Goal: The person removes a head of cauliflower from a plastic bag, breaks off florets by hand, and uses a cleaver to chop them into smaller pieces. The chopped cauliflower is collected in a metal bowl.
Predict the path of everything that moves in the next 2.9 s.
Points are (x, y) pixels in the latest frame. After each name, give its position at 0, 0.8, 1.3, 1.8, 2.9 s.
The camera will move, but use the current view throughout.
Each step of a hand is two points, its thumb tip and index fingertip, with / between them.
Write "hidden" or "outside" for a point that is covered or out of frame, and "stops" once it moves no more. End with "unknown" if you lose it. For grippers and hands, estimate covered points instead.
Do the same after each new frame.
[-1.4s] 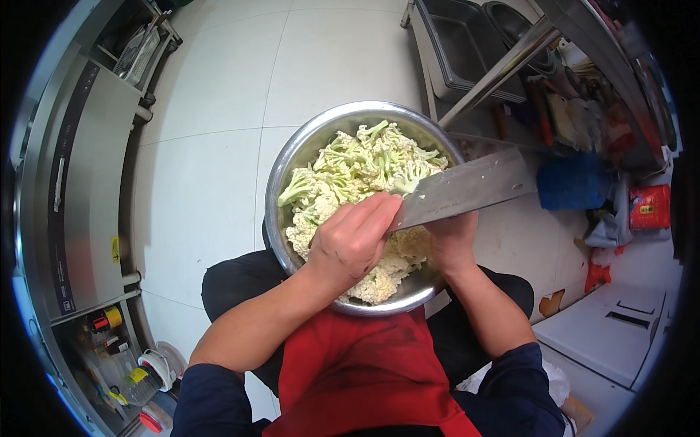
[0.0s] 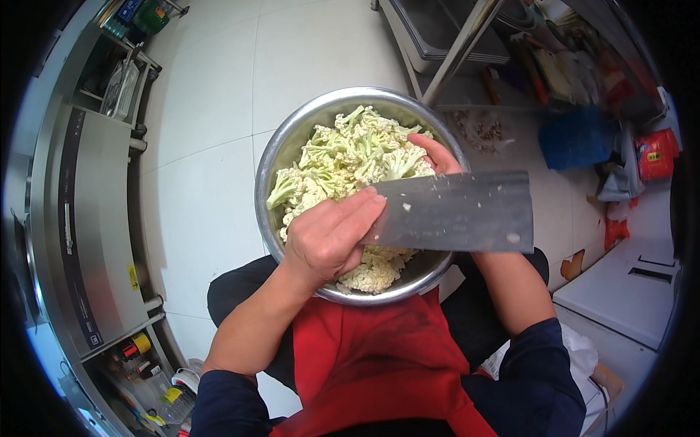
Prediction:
steel cleaver: (448, 212) (445, 224) (443, 208) (341, 116) (448, 223)
cauliflower floret with green stem: (406, 166) (407, 170) (392, 176) (393, 189) (403, 171)
left hand: (351, 224)/(378, 196) (348, 228)/(378, 202) (354, 218)/(381, 189) (348, 188)/(346, 191) (348, 239)/(378, 205)
right hand: (411, 179)/(411, 140) (401, 194)/(398, 148) (413, 188)/(390, 165) (391, 217)/(389, 161) (405, 192)/(397, 152)

